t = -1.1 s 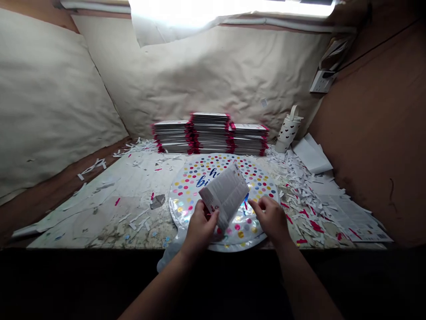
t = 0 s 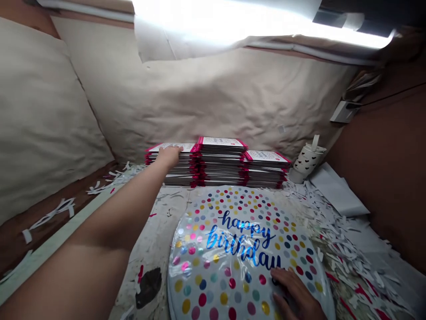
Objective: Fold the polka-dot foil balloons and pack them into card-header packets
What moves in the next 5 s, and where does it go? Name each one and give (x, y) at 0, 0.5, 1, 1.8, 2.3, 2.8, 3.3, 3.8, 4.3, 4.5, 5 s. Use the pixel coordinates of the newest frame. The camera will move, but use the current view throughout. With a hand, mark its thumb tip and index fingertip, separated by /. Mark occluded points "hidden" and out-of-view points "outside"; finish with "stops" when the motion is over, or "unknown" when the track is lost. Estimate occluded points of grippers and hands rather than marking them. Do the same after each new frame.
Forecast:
polka-dot happy birthday foil balloon: (241, 247) (241, 247) (245, 247) (257, 244) (254, 254) (245, 252) (249, 258) (241, 249) (243, 230) (237, 231) (235, 236)
left hand: (182, 153)/(183, 146) outside outside (211, 319)/(213, 265) (234, 315)/(243, 315) outside (206, 276)/(214, 269) outside/(277, 312) (225, 254)/(214, 221) (209, 252)/(198, 230) (248, 285)/(238, 248)
right hand: (277, 298)/(271, 276) outside outside outside/(299, 316) (321, 264)/(320, 242) (349, 301)/(320, 269) (341, 289)/(321, 277) (313, 238)/(315, 246) (324, 269)/(314, 261) (328, 273)/(320, 266) (306, 241)/(312, 252)

